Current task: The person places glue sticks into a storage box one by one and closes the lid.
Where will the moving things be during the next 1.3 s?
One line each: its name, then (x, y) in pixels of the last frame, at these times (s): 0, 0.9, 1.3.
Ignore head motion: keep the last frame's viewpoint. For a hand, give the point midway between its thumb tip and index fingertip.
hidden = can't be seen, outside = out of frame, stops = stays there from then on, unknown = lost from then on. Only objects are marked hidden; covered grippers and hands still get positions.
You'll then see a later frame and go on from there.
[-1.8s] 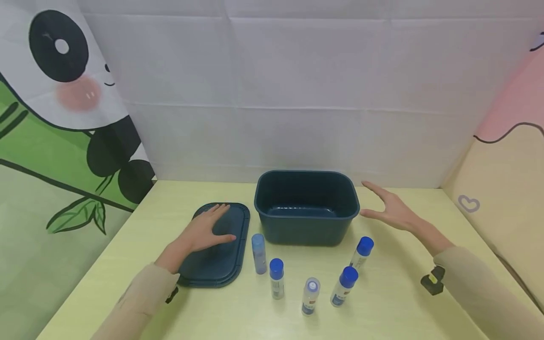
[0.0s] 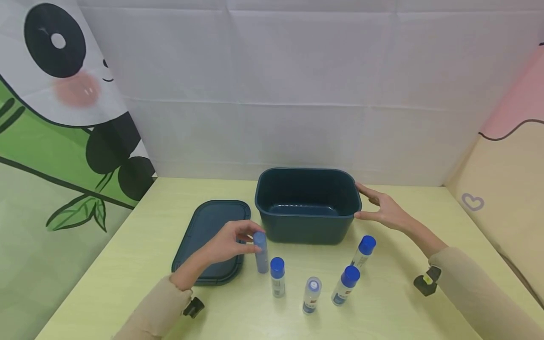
light blue glue stick: (261, 252) (269, 187) (279, 187)
left hand: (255, 240) (263, 170) (274, 174)

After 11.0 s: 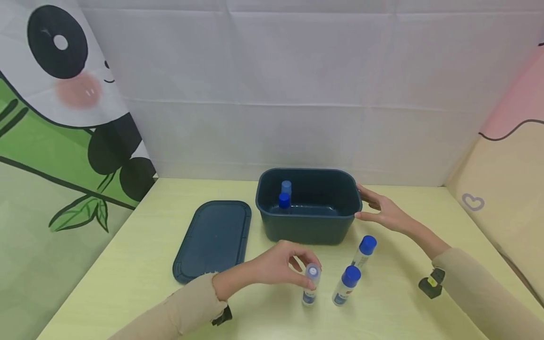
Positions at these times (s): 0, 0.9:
clear-topped glue stick: (311, 284) (308, 182)
left hand: (309, 275) (304, 167)

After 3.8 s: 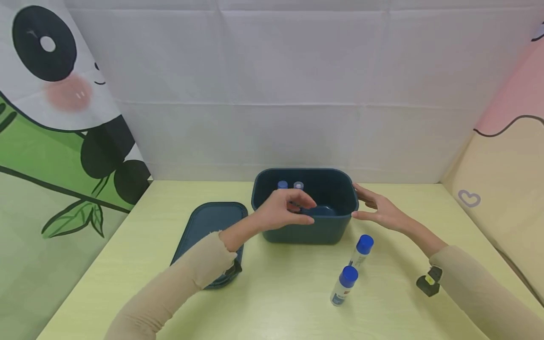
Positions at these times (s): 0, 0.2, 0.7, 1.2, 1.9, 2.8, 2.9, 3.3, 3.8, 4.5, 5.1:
blue-capped glue stick: (344, 285) (344, 285) (344, 285) (345, 288) (322, 239) (304, 189) (303, 193) (303, 201) stops
left hand: (306, 213) (321, 242) (342, 274) (345, 279) (320, 226) (300, 176) (299, 181) (298, 196) (296, 201) (297, 201) (300, 192)

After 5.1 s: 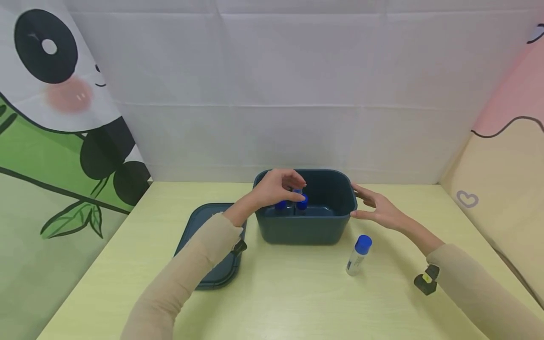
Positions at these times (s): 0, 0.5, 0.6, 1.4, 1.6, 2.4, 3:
blue-capped glue stick: (359, 255) (359, 255) (359, 255) (360, 255) (361, 256) (342, 228) (321, 176)
left hand: (297, 193) (324, 226) (329, 233) (358, 244) (361, 245) (340, 212) (317, 160)

